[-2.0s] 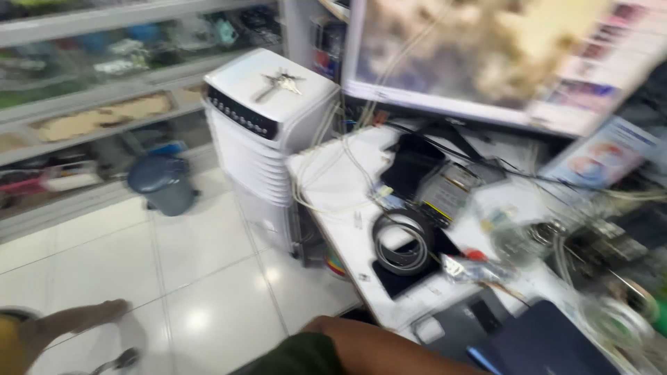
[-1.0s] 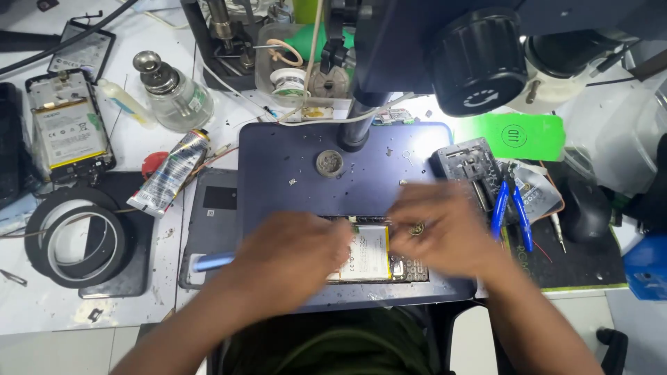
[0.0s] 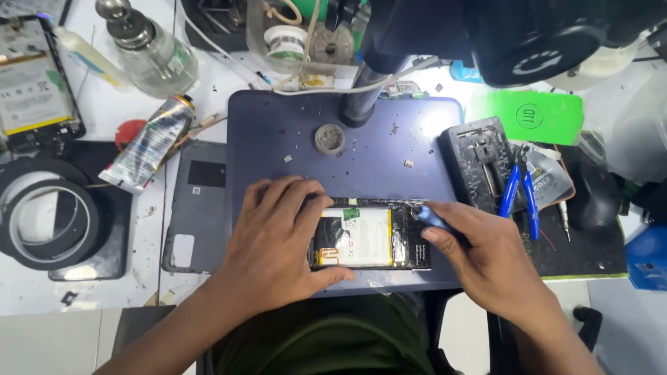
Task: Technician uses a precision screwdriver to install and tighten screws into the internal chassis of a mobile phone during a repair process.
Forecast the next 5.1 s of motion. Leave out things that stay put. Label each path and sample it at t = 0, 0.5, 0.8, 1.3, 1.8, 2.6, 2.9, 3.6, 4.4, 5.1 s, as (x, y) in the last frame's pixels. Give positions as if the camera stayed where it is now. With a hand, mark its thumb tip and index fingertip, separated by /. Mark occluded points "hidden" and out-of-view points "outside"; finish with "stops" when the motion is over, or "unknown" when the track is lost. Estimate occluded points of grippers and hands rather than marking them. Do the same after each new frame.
blue precision screwdriver: (438, 222) (466, 222) (426, 234) (423, 235) (408, 237) (398, 239) (379, 240) (368, 242) (369, 236) (404, 230)
left hand: (354, 278)/(326, 204) (362, 269)/(335, 208) (359, 252)/(340, 212) (357, 247)/(338, 216) (355, 248)/(334, 216) (342, 249)/(329, 217) (350, 251)/(333, 217) (351, 252)/(333, 215) (354, 251)/(332, 209) (353, 236)/(341, 208)
right hand: (432, 233)/(425, 206) (460, 239)/(441, 233) (430, 247)/(414, 204) (429, 242)/(414, 210) (413, 243)/(397, 210) (403, 244)/(385, 210) (386, 247)/(365, 211) (378, 246)/(361, 213) (375, 241)/(362, 209) (388, 239)/(397, 204)

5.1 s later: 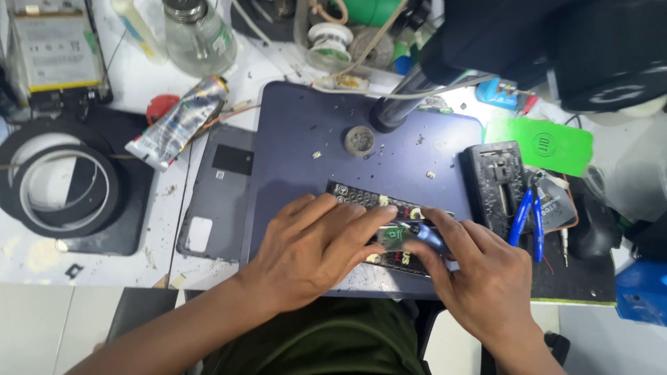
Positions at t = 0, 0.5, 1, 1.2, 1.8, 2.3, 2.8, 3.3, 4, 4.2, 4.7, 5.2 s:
opened phone with exposed battery: (381, 235) (367, 226) (360, 226) (362, 228) (365, 232) (365, 235) (369, 237) (365, 231) (400, 223) (397, 221) stops
blue precision screwdriver: (432, 237) (448, 261) (429, 244) (431, 244) (414, 240) (411, 243) (410, 243) (439, 249) (407, 249) (404, 238) (398, 237) (397, 237)
right hand: (415, 245)/(429, 211) (416, 267)/(419, 226) (429, 260)/(424, 210) (430, 259)/(423, 211) (408, 256)/(417, 210) (403, 258)/(416, 210) (403, 257)/(415, 211) (406, 256)/(428, 218) (403, 257)/(412, 217) (399, 247)/(408, 212) (395, 243)/(405, 210) (392, 243)/(403, 209)

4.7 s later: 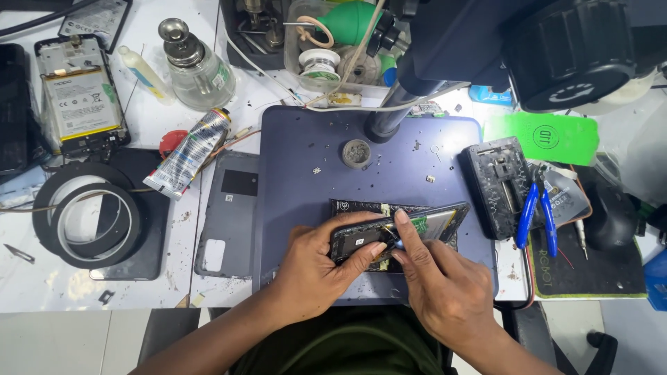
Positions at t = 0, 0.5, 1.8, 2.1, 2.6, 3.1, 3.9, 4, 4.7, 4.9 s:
opened phone with exposed battery: (393, 232) (391, 232) (395, 236) (392, 237) (389, 240) (387, 239) (379, 239) stops
blue precision screwdriver: (400, 246) (398, 247) (412, 246) (405, 246) (418, 246) (426, 242) (413, 241) stops
right hand: (399, 252)/(403, 219) (395, 253)/(400, 219) (406, 251)/(401, 215) (401, 254)/(392, 216) (407, 256)/(398, 220) (404, 253)/(389, 218) (389, 254)/(374, 215) stops

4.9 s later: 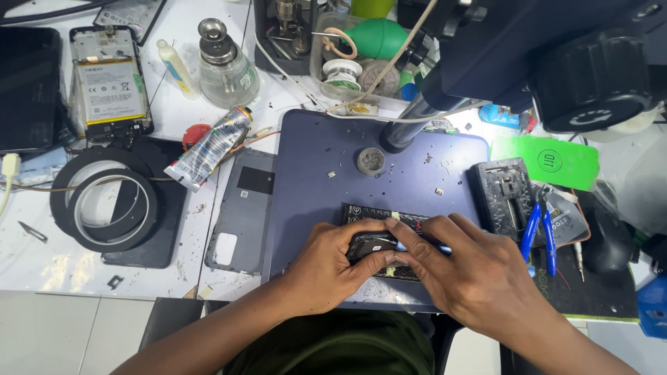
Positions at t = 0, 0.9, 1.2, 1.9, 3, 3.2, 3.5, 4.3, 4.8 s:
opened phone with exposed battery: (392, 244) (389, 245) (389, 246) (401, 242) (410, 225) stops
blue precision screwdriver: (429, 249) (427, 249) (425, 249) (443, 249) (407, 259) (414, 255) (408, 260) stops
left hand: (392, 254)/(397, 229) (395, 256)/(397, 232) (397, 256)/(395, 232) (396, 253)/(399, 227) (387, 257)/(387, 217) (386, 257)/(386, 217) (390, 259)/(387, 218) stops
right hand: (403, 259)/(392, 220) (403, 259)/(389, 222) (400, 257)/(386, 221) (415, 255)/(410, 217) (397, 263)/(404, 245) (401, 259)/(408, 242) (397, 262)/(403, 244) (401, 263)/(405, 243) (397, 267)/(400, 247)

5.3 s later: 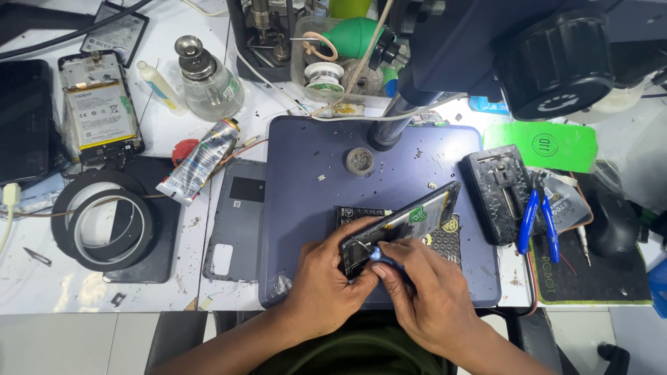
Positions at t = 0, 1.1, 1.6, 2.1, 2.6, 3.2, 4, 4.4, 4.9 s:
opened phone with exposed battery: (399, 225) (402, 250) (426, 251) (424, 245) (424, 245) (424, 245) (424, 245) (424, 245) (398, 250)
blue precision screwdriver: (391, 262) (545, 276) (483, 276) (384, 251) (282, 283) (267, 284) (229, 277) (369, 265) (541, 250)
left hand: (380, 261)/(379, 221) (381, 242)/(378, 220) (394, 222)/(375, 180) (405, 246)/(404, 235) (396, 262)/(375, 274) (385, 294)/(361, 306) (353, 268)/(326, 277) (463, 228)/(470, 244) (427, 299)/(431, 228)
right hand: (382, 269)/(383, 247) (546, 248)/(528, 219) (494, 243)/(501, 227) (441, 252)/(435, 221) (424, 263)/(415, 253) (459, 284)/(457, 287) (488, 257)/(471, 266) (477, 258)/(453, 191) (535, 246)/(504, 236)

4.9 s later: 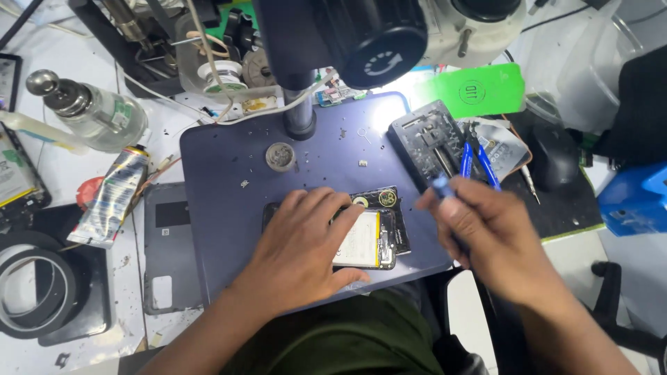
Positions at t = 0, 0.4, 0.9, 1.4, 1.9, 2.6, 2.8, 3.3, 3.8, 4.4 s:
opened phone with exposed battery: (339, 237) (341, 232) (341, 234) (343, 235) (342, 233) (295, 244) (295, 245) (297, 249) (323, 293) (328, 295)
blue precision screwdriver: (452, 211) (394, 230) (382, 223) (377, 220) (381, 215) (406, 236) (405, 236) (395, 221) (376, 251) (359, 246)
left hand: (370, 281)/(357, 210) (383, 257)/(329, 193) (379, 258)/(325, 193) (378, 259)/(324, 193) (381, 259)/(326, 194) (340, 284)/(338, 204) (340, 282)/(339, 204) (346, 274)/(333, 207) (327, 257)/(306, 227) (330, 262)/(313, 234)
right hand: (443, 210)/(419, 203) (395, 242)/(387, 203) (384, 237)/(381, 200) (379, 234)/(379, 197) (379, 226)/(381, 200) (380, 243)/(368, 210) (379, 241)/(367, 212) (392, 232)/(382, 198) (385, 267)/(367, 221) (369, 252)/(349, 223)

